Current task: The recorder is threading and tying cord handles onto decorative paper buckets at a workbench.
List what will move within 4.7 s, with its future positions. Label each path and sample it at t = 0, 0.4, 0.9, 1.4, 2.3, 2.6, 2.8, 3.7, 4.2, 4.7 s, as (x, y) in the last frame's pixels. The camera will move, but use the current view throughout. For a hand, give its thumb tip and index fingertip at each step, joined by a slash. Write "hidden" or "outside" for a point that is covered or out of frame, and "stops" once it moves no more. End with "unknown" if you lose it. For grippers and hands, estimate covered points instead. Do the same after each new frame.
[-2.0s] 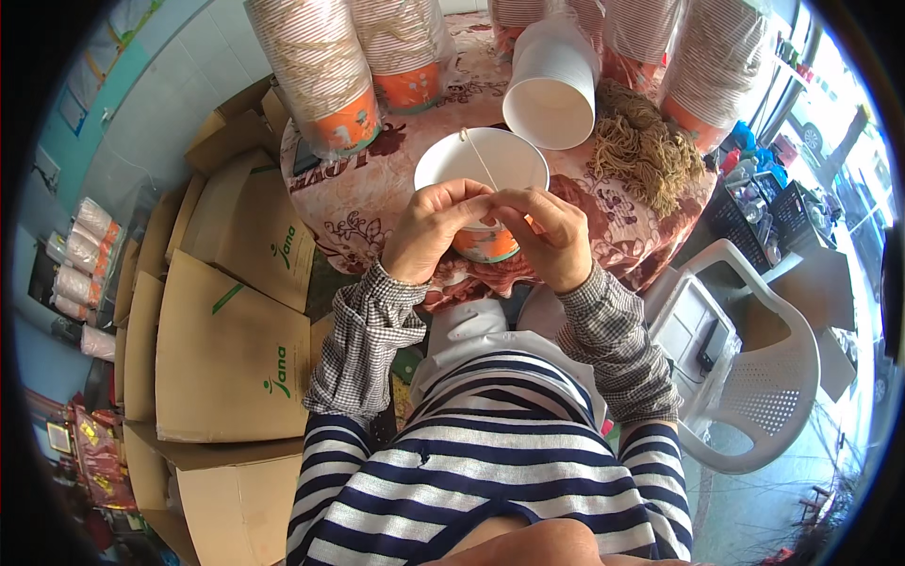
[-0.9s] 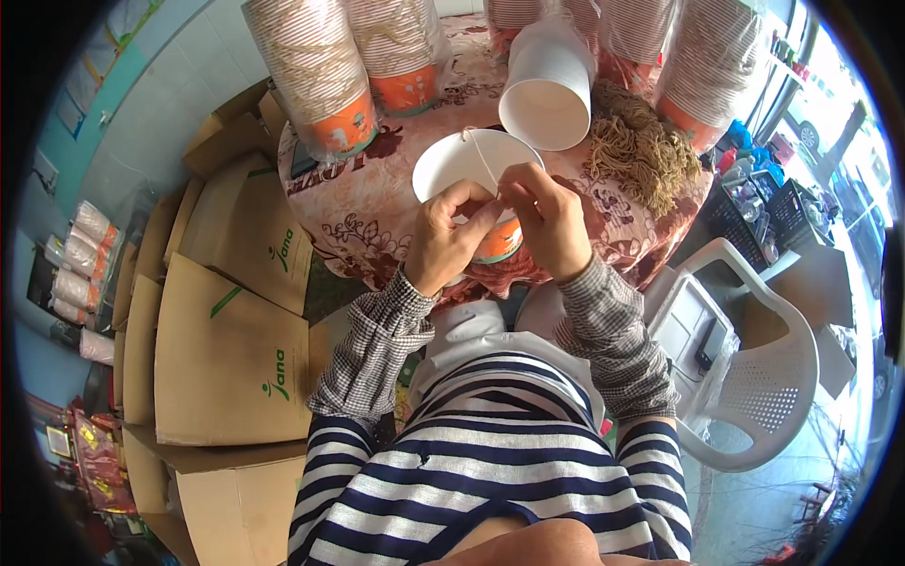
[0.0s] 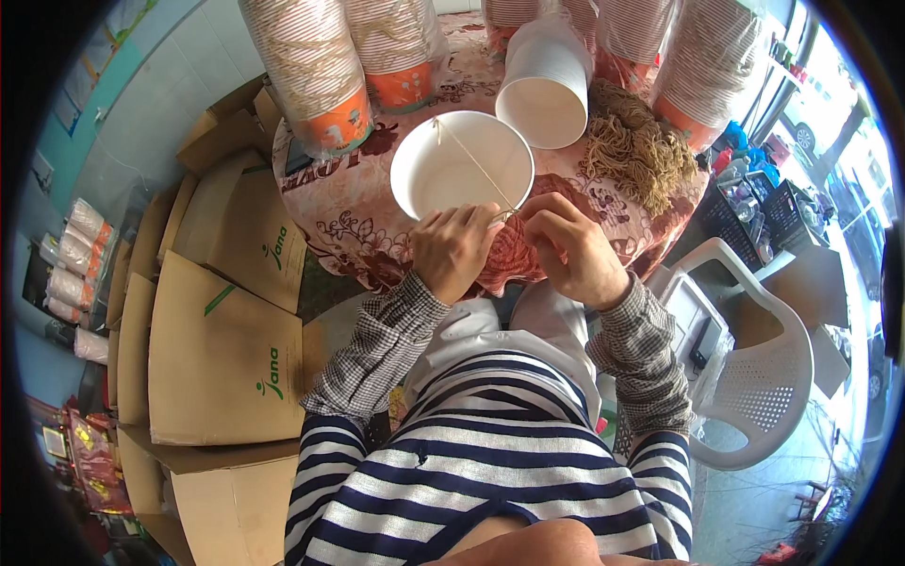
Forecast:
orange printed paper bucket: (462, 173) (439, 177) (450, 176) (454, 174) (457, 171) (464, 170) (467, 177) (468, 180) (455, 180) (358, 154)
tan cord handle: (481, 170) (449, 177) (444, 175) (443, 163) (450, 162) (464, 159) (469, 166) (503, 205) (504, 184) hidden
left hand: (498, 221)/(493, 211) (487, 205)/(489, 189) (491, 210)/(488, 193) (494, 198)/(489, 190) (504, 206)/(504, 185) (502, 207)/(503, 196) (496, 208)/(498, 200) (489, 213)/(491, 207) (425, 199)/(418, 188) (364, 200)/(369, 196)
right hand: (544, 244)/(537, 233) (530, 216)/(530, 200) (506, 204)/(504, 189) (510, 206)/(502, 191) (517, 205)/(513, 182) (522, 203)/(519, 185) (533, 188)/(533, 173) (552, 205)/(547, 185) (542, 194)/(534, 185) (545, 198)/(537, 195)

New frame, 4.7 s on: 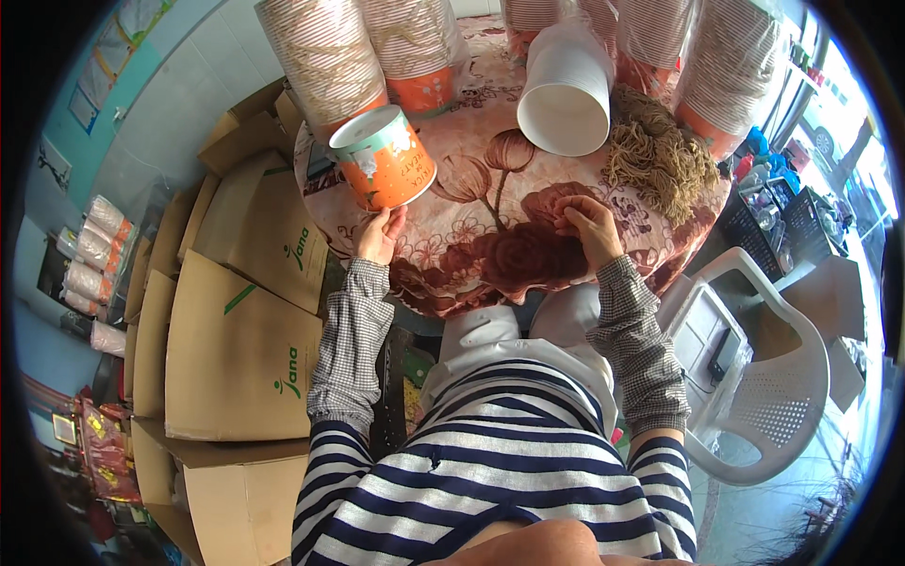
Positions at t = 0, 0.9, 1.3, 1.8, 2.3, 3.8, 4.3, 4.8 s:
orange printed paper bucket: hidden (562, 119) (559, 123) (555, 126) (546, 125) (557, 150) (561, 138) (503, 162)
left hand: (388, 204)/(394, 200) (443, 254)/(445, 241) (491, 199)/(495, 194) (521, 130)/(513, 121) (506, 131)/(499, 130) (520, 146)/(514, 127) (509, 134)/(500, 123) (466, 112)/(458, 97)
right hand: (570, 207)/(561, 204) (602, 154)/(606, 152) (599, 139)/(608, 145) (593, 145)/(601, 149) (585, 141)/(587, 152) (617, 107)/(590, 108) (622, 117)/(623, 113) (622, 147)/(619, 152)

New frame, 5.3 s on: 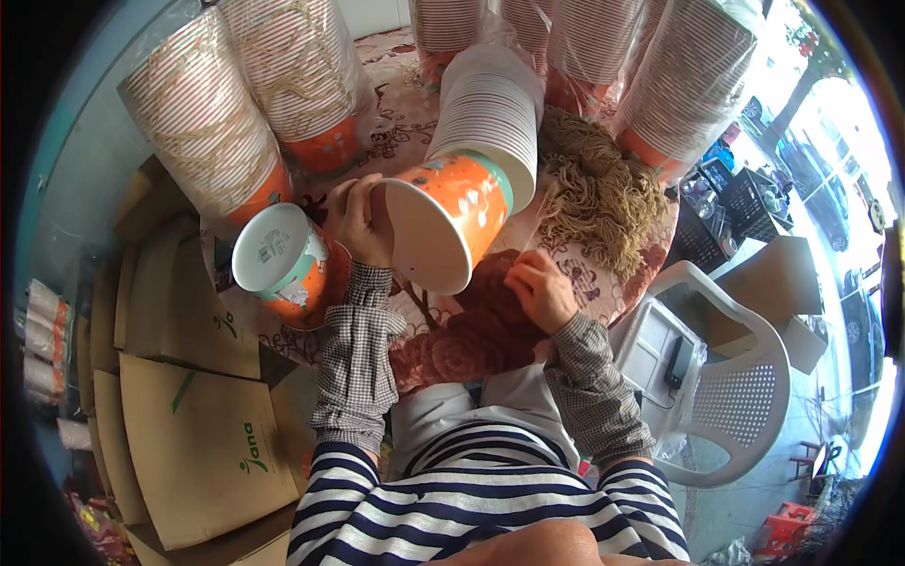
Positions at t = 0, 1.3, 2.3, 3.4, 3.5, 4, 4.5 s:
orange printed paper bucket: (443, 216) (457, 260) stops
tan cord handle: (533, 238) (526, 280) (526, 299) (531, 320) (530, 318) (531, 316) (530, 305)
left hand: (385, 187)/(379, 174) (493, 332)/(499, 328) (487, 333)/(499, 325) (475, 362)/(472, 375) (482, 360)/(472, 373) (464, 365)/(458, 363) (435, 317)/(423, 294)
right hand: (512, 281)/(515, 276) (517, 314)/(508, 318) (520, 338)/(511, 337) (504, 357)/(501, 355) (503, 356)/(500, 355) (478, 366)/(480, 357) (459, 312)/(465, 305)

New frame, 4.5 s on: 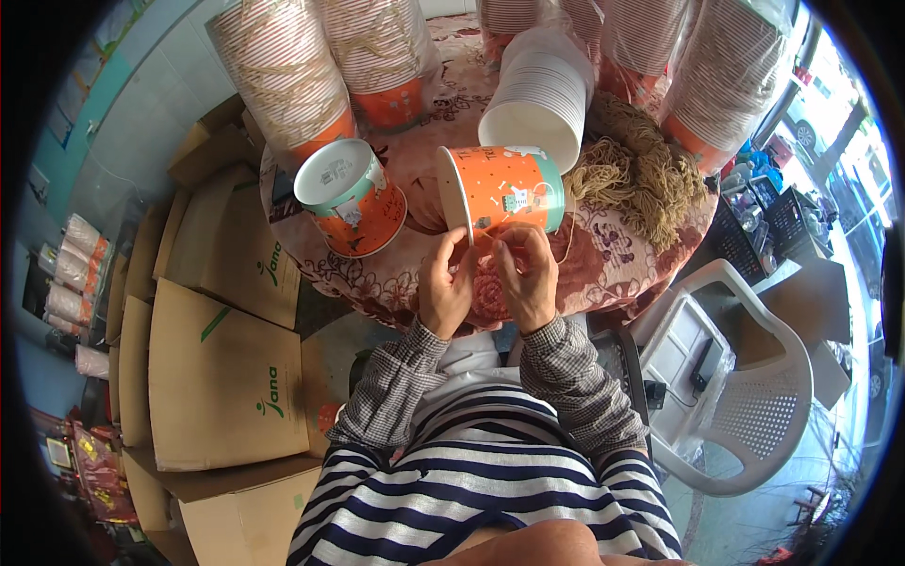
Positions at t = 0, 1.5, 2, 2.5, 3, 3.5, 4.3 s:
orange printed paper bucket: (499, 194) (474, 184) (472, 183) (453, 181) (469, 183) (457, 186) (459, 181)
tan cord handle: (566, 248) (566, 237) (567, 236) (566, 236) (568, 231) (568, 221) (553, 212)
left hand: (477, 251)/(468, 229) (502, 236)/(498, 232) (507, 229)/(508, 222) (496, 244)/(499, 233) (526, 241)/(523, 236) (528, 231)/(528, 225) (524, 233)/(523, 231)
right hand: (499, 245)/(506, 240) (512, 244)/(519, 227) (516, 245)/(523, 226) (508, 229)/(508, 208) (516, 242)/(517, 224) (531, 232)/(529, 229) (550, 226)/(551, 214)

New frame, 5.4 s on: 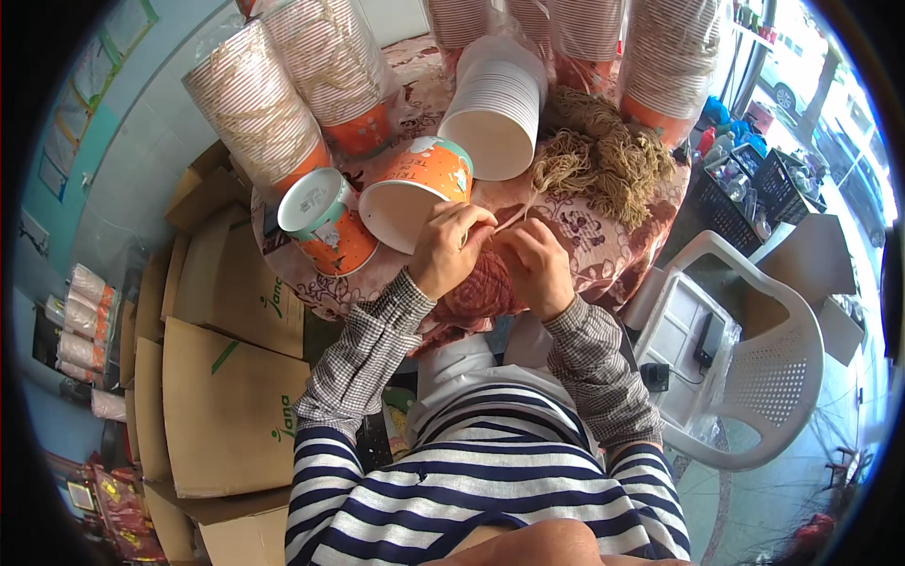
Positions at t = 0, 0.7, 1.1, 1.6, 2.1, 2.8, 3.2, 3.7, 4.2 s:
orange printed paper bucket: (417, 192) (423, 194) (425, 195) (423, 196) (423, 196) (430, 198) (429, 197) (432, 199) (433, 205)
tan cord handle: (519, 219) (514, 214) (517, 211) (520, 212) (521, 213) (513, 216) (506, 234) (511, 233) (521, 246)
left hand: (489, 226)/(488, 219) (483, 229)/(488, 225) (492, 239)/(487, 222) (481, 233)/(480, 227) (477, 240)/(482, 232) (475, 236)/(487, 238) (480, 243)/(483, 240) (474, 262)/(472, 254) (492, 266)/(501, 262)
right hand: (506, 245)/(506, 239) (502, 246)/(501, 237) (497, 236)/(500, 227) (496, 238)/(494, 235) (496, 243)/(498, 235) (490, 247)/(486, 233) (504, 234)/(502, 225) (512, 242)/(514, 239) (506, 271)/(506, 258)

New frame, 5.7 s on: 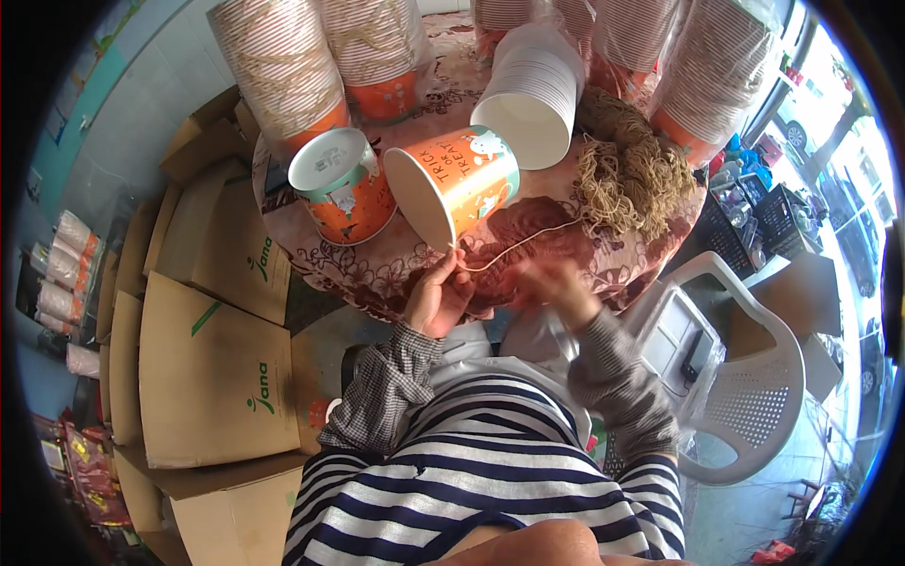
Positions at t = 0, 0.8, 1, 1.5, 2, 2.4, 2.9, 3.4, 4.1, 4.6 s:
orange printed paper bucket: (451, 184) (469, 202) (462, 196) (456, 246) (463, 261) (463, 261) (463, 261) (461, 257) (466, 248) (447, 222)
tan cord handle: (519, 243) (549, 260) (513, 278) (498, 316) (505, 277) (480, 305) (479, 309) (478, 316) (464, 147) (489, 192)
left hand: (450, 253)/(459, 251) (470, 267)/(481, 269) (449, 261)/(454, 267) (384, 226)/(382, 239) (496, 306)/(499, 282) (457, 292)/(465, 286) (470, 305)/(471, 300) (481, 312)/(466, 312) (526, 316)/(537, 276) (413, 247)/(424, 230)
right hand: (531, 257)/(519, 262) (531, 282)/(518, 280) (600, 269)/(586, 260) (583, 268)/(572, 264) (500, 313)/(496, 300) (504, 330)/(497, 311) (491, 315)/(486, 315) (487, 324)/(486, 319) (623, 84)/(612, 83) (531, 244)/(528, 238)

